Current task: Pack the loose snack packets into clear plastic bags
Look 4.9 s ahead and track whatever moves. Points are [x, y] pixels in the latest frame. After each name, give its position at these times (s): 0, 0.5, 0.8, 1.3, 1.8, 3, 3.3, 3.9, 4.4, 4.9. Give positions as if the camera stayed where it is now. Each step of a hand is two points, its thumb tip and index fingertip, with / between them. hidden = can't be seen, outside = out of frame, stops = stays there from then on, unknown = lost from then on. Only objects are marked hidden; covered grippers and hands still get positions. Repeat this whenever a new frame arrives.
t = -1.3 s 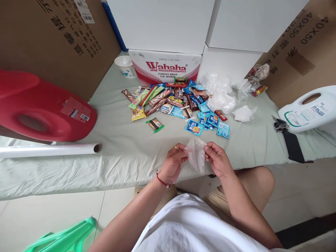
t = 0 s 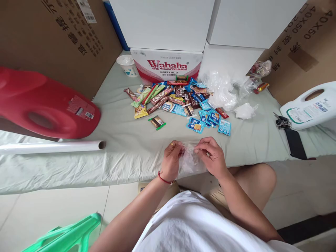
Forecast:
clear plastic bag: [190, 158] [203, 167] [201, 144] [194, 140] [192, 140] [179, 143] [180, 139] [174, 141] [177, 147] [182, 156]
left hand: [183, 142]/[180, 150] [170, 130]/[165, 138] [173, 130]/[169, 137] [175, 130]/[171, 137] [172, 131]/[173, 138] [157, 124]/[155, 121] [160, 141]/[170, 130] [160, 142]/[162, 142] [146, 161]/[146, 167] [149, 155]/[151, 157]
right hand: [197, 150]/[194, 150] [233, 155]/[230, 155] [238, 139]/[234, 138] [185, 160]/[186, 147] [191, 148]/[192, 149] [200, 132]/[204, 134] [202, 129]/[203, 128] [177, 137]/[171, 132] [209, 159]/[208, 163] [215, 153]/[206, 154]

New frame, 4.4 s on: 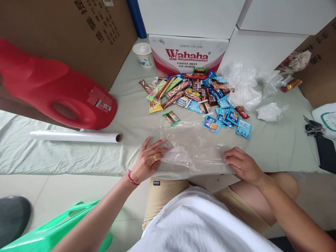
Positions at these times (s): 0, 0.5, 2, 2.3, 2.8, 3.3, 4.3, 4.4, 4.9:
clear plastic bag: [193, 147] [199, 157] [193, 152] stops
brown cocoa snack packet: [211, 97] [211, 97] [206, 92] [212, 90] [209, 130] [187, 148] [193, 143] stops
left hand: [160, 158]/[160, 163] [164, 153]/[166, 155] [183, 143]/[185, 132] [184, 143]/[186, 131] [182, 141]/[184, 130] [176, 137]/[182, 129] [173, 140]/[177, 128] stops
right hand: [227, 163]/[225, 167] [235, 158]/[226, 159] [198, 99]/[207, 96] [207, 103]/[213, 95] [212, 140]/[211, 131] [194, 152]/[190, 143] [195, 149]/[194, 140] [194, 149]/[193, 140] [198, 92]/[203, 92]

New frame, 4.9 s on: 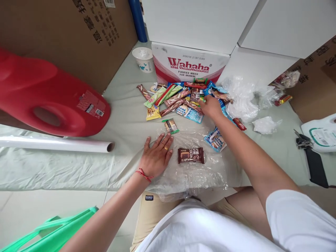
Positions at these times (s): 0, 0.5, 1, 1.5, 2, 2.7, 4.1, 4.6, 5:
clear plastic bag: [193, 167] [193, 167] [193, 167] [193, 167] [193, 167] [193, 165] [190, 161] [181, 154] [185, 154]
brown cocoa snack packet: [195, 94] [204, 99] [190, 156] [197, 156] [198, 155] [193, 155] [190, 155] [187, 152] [187, 153]
left hand: [171, 150]/[175, 138] [171, 150]/[175, 138] [167, 148]/[171, 138] [194, 163]/[200, 153] [188, 164]/[197, 156] [159, 185]/[162, 186] [179, 158]/[173, 162] [156, 158]/[153, 161] [173, 157]/[173, 143]
right hand: [199, 102]/[203, 101] [205, 108]/[208, 101] [201, 162]/[190, 148] [218, 143]/[217, 132] [229, 153]/[226, 145] [223, 179]/[218, 179] [190, 169]/[182, 159] [187, 153]/[186, 147] [187, 157]/[185, 146]

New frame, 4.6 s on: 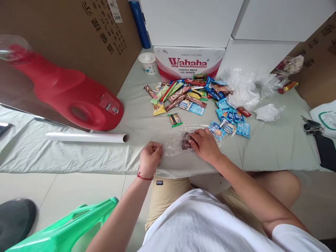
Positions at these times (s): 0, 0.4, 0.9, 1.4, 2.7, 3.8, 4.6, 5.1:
left hand: [163, 145]/[160, 149] [177, 145]/[177, 133] [151, 144]/[150, 138] [182, 160]/[185, 142] [191, 157]/[196, 144] [163, 143]/[163, 145] [161, 141]/[162, 144] [145, 148]/[146, 145]
right hand: [190, 141]/[189, 137] [190, 144]/[188, 135] [191, 149]/[185, 141] [192, 148]/[187, 142] [190, 143]/[188, 143] [189, 142]/[186, 144] [190, 143]/[192, 144] [191, 136]/[192, 138]

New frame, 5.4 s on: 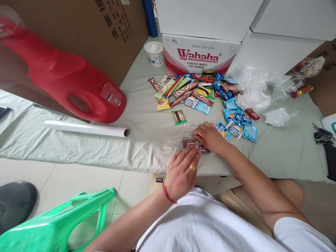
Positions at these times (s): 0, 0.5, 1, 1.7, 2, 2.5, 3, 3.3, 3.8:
clear plastic bag: [189, 142] [195, 142] [181, 147] [191, 150] [193, 149] [206, 145] [205, 144] [193, 144] [205, 141]
brown cocoa snack packet: [195, 145] [198, 145] [195, 146] [191, 147] [191, 146] [198, 143] [201, 142] [191, 143] [201, 140]
left hand: [193, 167]/[204, 156] [190, 154]/[197, 146] [188, 154]/[194, 149] [170, 145]/[167, 144] [179, 150]/[173, 154] [195, 154]/[197, 143] [192, 152]/[195, 141] [191, 153]/[198, 142] [191, 161]/[199, 144]
right hand: [194, 136]/[196, 139] [190, 129]/[190, 125] [197, 148]/[187, 144] [199, 156]/[183, 154] [196, 156]/[182, 155] [211, 133]/[211, 125] [211, 139]/[215, 141] [196, 140]/[193, 143] [198, 161]/[191, 150]

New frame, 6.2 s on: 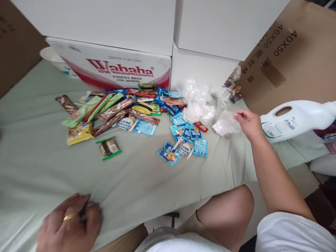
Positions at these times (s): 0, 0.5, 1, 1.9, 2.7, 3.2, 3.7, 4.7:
crumpled clear plastic bag: [226, 124] [163, 179] [150, 188] [122, 204] [130, 191] [124, 195] [130, 194] [157, 176]
left hand: [94, 207]/[87, 190] [143, 194]/[161, 187] [152, 203]/[155, 205] [97, 204]/[134, 183] [110, 184]/[110, 186] [84, 191]/[91, 193] [94, 184]/[98, 189] unknown
right hand: [233, 114]/[233, 114] [160, 192]/[161, 192] [154, 178]/[155, 161] [143, 209]/[146, 187] [152, 195]/[157, 187] [153, 188]/[158, 185] [141, 212]/[144, 199] [160, 146]/[164, 147]

